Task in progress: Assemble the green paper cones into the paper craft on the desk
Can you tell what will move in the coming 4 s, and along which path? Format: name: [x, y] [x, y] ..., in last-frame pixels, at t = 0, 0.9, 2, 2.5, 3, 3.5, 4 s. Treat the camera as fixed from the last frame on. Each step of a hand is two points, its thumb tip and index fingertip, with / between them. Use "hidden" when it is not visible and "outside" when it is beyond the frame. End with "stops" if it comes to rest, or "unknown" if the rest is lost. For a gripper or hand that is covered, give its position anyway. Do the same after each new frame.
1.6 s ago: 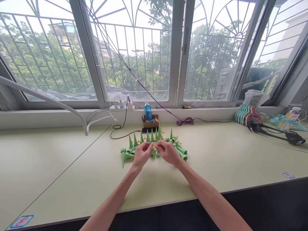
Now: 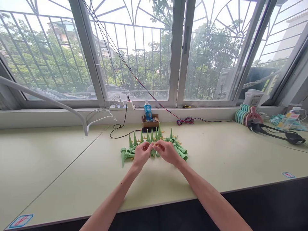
right hand: [154, 147]/[155, 149] [155, 146]/[157, 151] [156, 144]/[161, 152] stops

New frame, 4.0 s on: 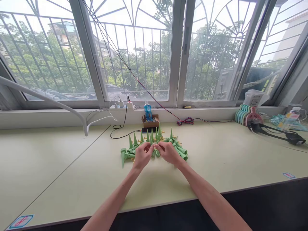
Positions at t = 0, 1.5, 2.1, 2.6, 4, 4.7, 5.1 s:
left hand: [155, 145]/[151, 151] [155, 145]/[151, 152] [155, 145]/[151, 152] [155, 145]/[150, 152] [156, 147]/[154, 149] [153, 143]/[154, 145] [153, 142]/[152, 150]

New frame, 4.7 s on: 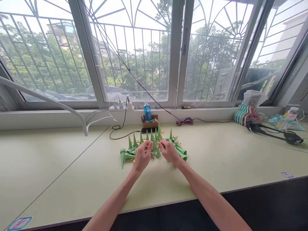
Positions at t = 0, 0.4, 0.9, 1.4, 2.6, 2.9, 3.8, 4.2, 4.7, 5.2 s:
left hand: [153, 144]/[154, 145] [153, 143]/[152, 150] [154, 144]/[153, 151] [156, 144]/[155, 148] [157, 145]/[154, 147] stops

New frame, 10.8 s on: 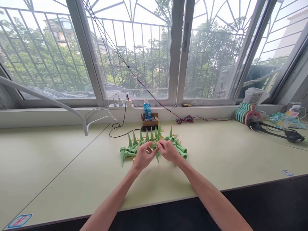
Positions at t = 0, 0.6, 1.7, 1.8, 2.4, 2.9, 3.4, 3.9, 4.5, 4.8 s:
green cone with small yellow fitting: [157, 153] [157, 153] [157, 151] [157, 151] [157, 151] [156, 145] [156, 144] stops
left hand: [158, 148]/[155, 148] [158, 146]/[154, 144] [154, 143]/[154, 148] [155, 143]/[154, 148] [155, 144]/[154, 147] [158, 148]/[156, 145] [159, 150]/[156, 147] [157, 147]/[154, 150] stops

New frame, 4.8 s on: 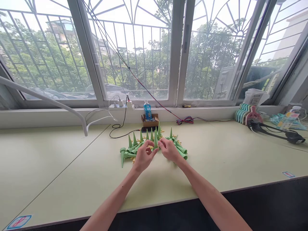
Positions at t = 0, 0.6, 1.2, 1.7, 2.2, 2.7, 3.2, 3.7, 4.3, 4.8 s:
left hand: [158, 148]/[154, 147] [159, 150]/[154, 140] [160, 150]/[154, 143] [159, 150]/[153, 146] stops
right hand: [159, 142]/[162, 148] [158, 144]/[159, 149] [156, 147]/[158, 151] stops

